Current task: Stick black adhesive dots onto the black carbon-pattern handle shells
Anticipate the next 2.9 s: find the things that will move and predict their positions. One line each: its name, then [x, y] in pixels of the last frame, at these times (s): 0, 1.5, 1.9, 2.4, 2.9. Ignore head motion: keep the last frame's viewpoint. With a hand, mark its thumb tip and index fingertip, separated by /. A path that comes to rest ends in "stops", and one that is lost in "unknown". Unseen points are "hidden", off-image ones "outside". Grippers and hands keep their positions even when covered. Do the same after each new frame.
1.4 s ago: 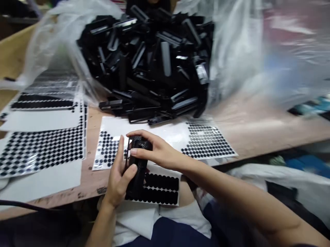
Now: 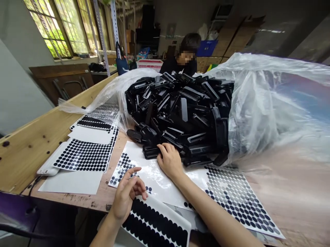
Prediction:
black carbon-pattern handle shell: [157, 152] [157, 167] [154, 163] [125, 188] [123, 188]
left hand: [139, 174]/[141, 168] [144, 180]/[141, 178] [138, 179]/[141, 173] [122, 178]/[137, 183] [120, 177]/[134, 181]
right hand: [160, 152]/[157, 145] [160, 163]/[158, 161] [156, 163]/[156, 162] [132, 157]/[134, 158] [125, 158]/[127, 158]

